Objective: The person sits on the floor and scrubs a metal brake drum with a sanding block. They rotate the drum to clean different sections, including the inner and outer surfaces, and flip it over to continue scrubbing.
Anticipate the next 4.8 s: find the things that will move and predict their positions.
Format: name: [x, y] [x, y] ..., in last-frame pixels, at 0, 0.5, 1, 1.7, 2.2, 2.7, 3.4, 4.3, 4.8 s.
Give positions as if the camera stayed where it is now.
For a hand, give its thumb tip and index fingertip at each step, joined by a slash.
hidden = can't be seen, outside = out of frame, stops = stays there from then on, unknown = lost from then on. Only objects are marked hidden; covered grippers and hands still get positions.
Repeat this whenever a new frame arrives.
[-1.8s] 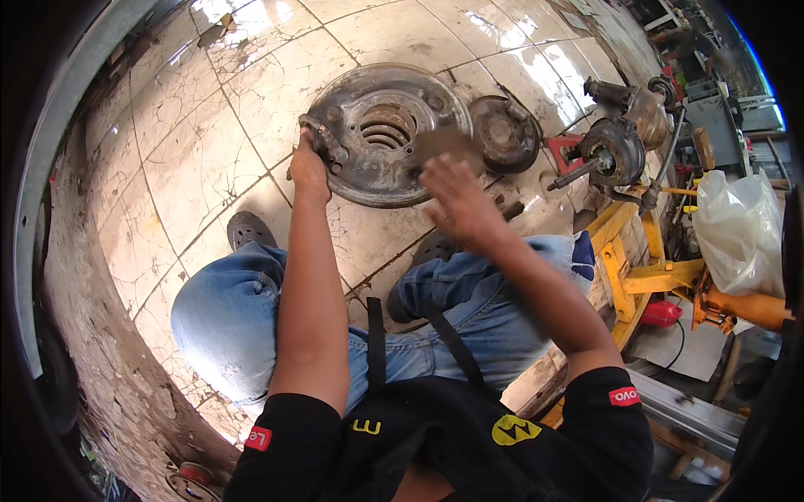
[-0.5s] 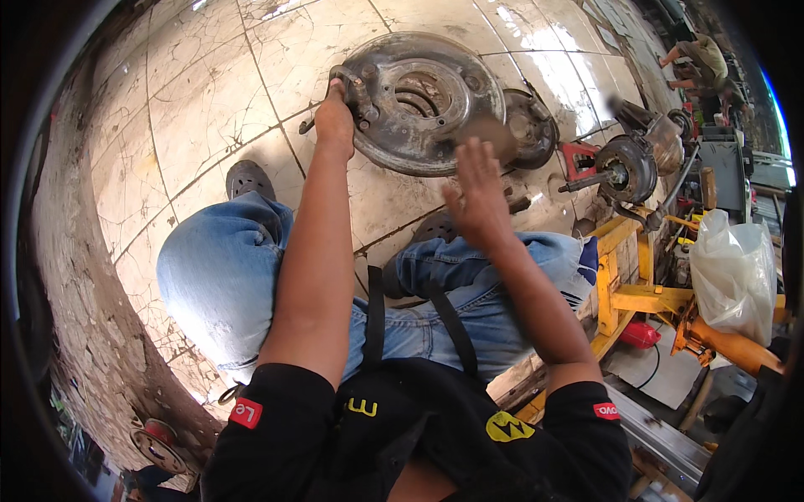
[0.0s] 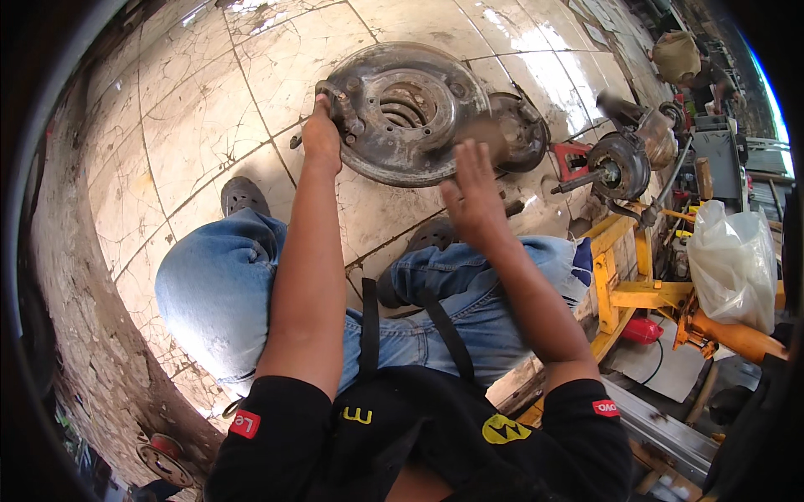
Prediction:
brown sanding block: [480, 141] [479, 139] [491, 134] [458, 153] [442, 168] [421, 172] [445, 163] [432, 168] [404, 177]
left hand: [317, 99]/[334, 104] [317, 98]/[334, 102] [319, 97]/[337, 103] [316, 97]/[336, 103] [306, 96]/[326, 94] [341, 100]/[329, 101] [351, 95]/[342, 99] [355, 92]/[343, 100] [357, 92]/[343, 101]
right hand: [441, 190]/[456, 152] [437, 197]/[450, 156] [466, 160]/[470, 136] [446, 190]/[449, 148] [431, 192]/[426, 161] [412, 200]/[420, 156] [446, 177]/[453, 144] [440, 177]/[449, 150] [411, 189]/[420, 161]

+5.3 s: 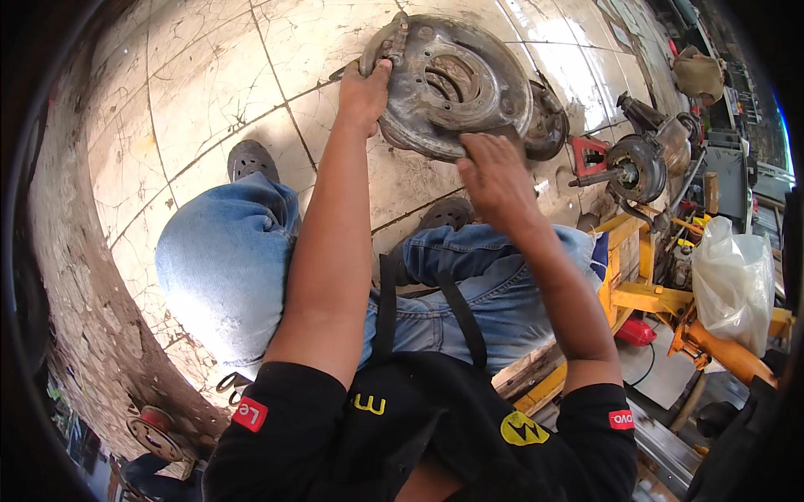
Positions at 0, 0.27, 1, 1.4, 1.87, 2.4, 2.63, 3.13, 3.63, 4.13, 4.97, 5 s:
brown sanding block: [495, 139] [477, 148] [492, 141] [484, 140] [465, 146] [477, 133] [469, 139] [452, 142] [467, 141] [472, 140] [487, 140] [483, 139]
right hand: [458, 162]/[464, 134] [435, 154]/[443, 128] [460, 148]/[462, 126] [447, 152]/[455, 127] [415, 163]/[433, 125] [434, 152]/[450, 113] [422, 153]/[444, 116] [437, 171]/[462, 129] [450, 167]/[461, 132] [455, 157]/[457, 135] [456, 182]/[468, 133] [445, 181]/[458, 131]

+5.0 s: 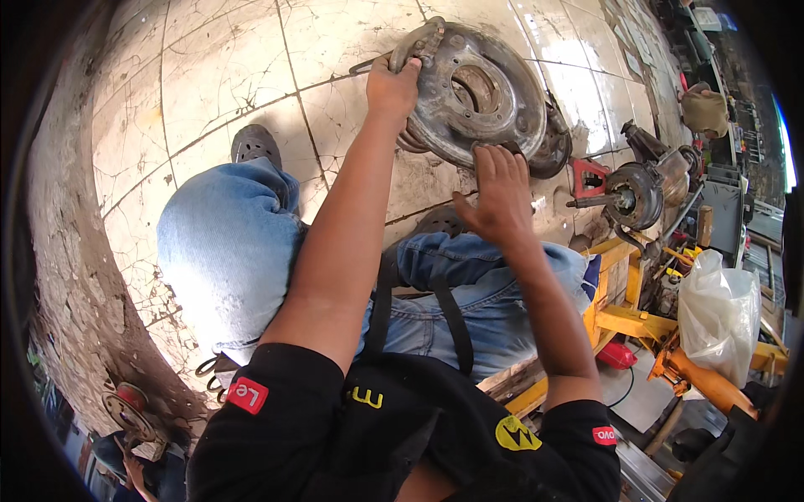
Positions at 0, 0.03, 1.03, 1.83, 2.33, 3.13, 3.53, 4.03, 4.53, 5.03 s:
round metal brake drum plate: [472, 93] [472, 93] [459, 95] [440, 94] [446, 97] [456, 93] stops
brown sanding block: [495, 152] [491, 151] [495, 151] [477, 158] [485, 158] [474, 157] [474, 150] [468, 147] stops
left hand: [415, 59]/[400, 63] [416, 59]/[401, 63] [401, 60]/[402, 68] [378, 110]/[401, 94] [385, 107]/[405, 96] [396, 102]/[410, 94] stops
right hand: [459, 190]/[478, 143] [449, 187]/[468, 140] [460, 180]/[471, 146] [451, 179]/[446, 151] [463, 178]/[452, 149] [456, 180]/[450, 144] [453, 181]/[444, 144] stops

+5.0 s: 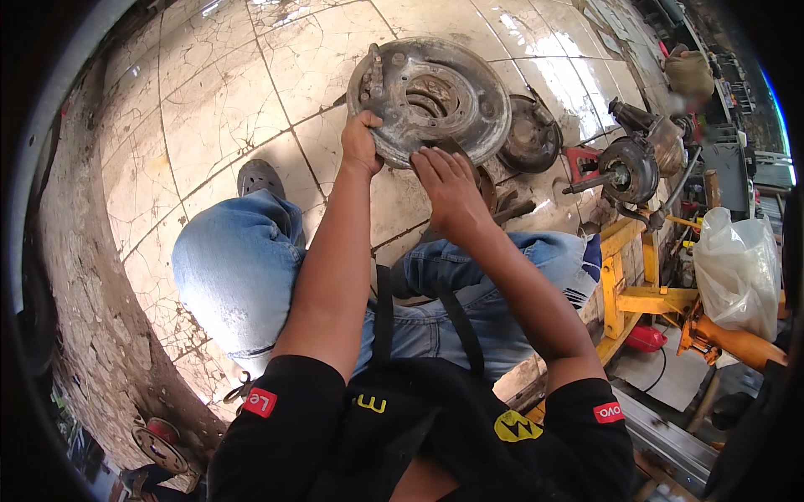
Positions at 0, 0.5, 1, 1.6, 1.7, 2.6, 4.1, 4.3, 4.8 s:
brown sanding block: [447, 152] [450, 152] [444, 149] [441, 149] [439, 146] [439, 143] [449, 132] [446, 131] [434, 142]
left hand: [375, 120]/[387, 110] [382, 117]/[390, 110] stops
right hand: [438, 188]/[423, 155] [439, 181]/[426, 150] [430, 182]/[420, 147] [426, 179]/[415, 148] [424, 173]/[414, 143] [426, 173]/[415, 144] [443, 168]/[434, 127] [422, 161]/[433, 123] [404, 175]/[416, 140]

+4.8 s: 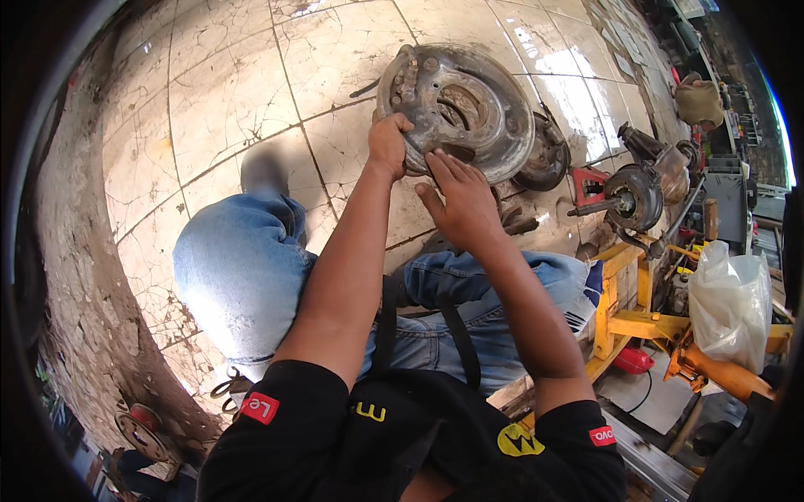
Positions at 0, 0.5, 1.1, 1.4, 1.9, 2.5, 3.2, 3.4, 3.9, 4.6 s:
round metal brake drum plate: [457, 110] [462, 111] [463, 112] [462, 112] [463, 111] [463, 111] [464, 112] [463, 115] [470, 115] [474, 118]
brown sanding block: [455, 156] [470, 156] [460, 149] [456, 149] [460, 144] [455, 153] [465, 150] [460, 157] [469, 145] [479, 158]
left hand: [408, 122]/[407, 113] [412, 121]/[409, 112] [410, 121]/[412, 120] [411, 118]/[415, 120] [410, 118]/[415, 121] [414, 118]/[421, 122] [412, 123]/[414, 120] [415, 123]/[417, 119] [417, 119]/[426, 126] [420, 124]/[427, 127]
right hand: [421, 186]/[436, 151] [432, 189]/[448, 153] [417, 178]/[437, 142] [417, 179]/[434, 144] [424, 183]/[437, 149] [426, 188]/[443, 154] [426, 181]/[447, 152] [426, 182]/[447, 154] [425, 176]/[453, 146] [430, 173]/[461, 153]

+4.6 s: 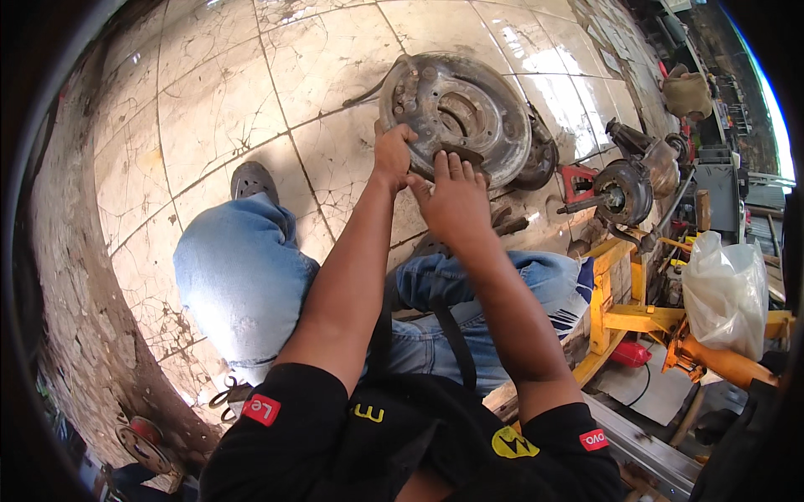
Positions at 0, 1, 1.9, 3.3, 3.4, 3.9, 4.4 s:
brown sanding block: [462, 158] [454, 155] [441, 165] [500, 162] [497, 164] [484, 146] [478, 133]
right hand: [414, 177]/[445, 154] [417, 184]/[438, 151] [425, 192]/[436, 165] [495, 200]/[478, 160] [496, 202]/[477, 164] [456, 169]/[466, 144] [444, 172]/[456, 139]

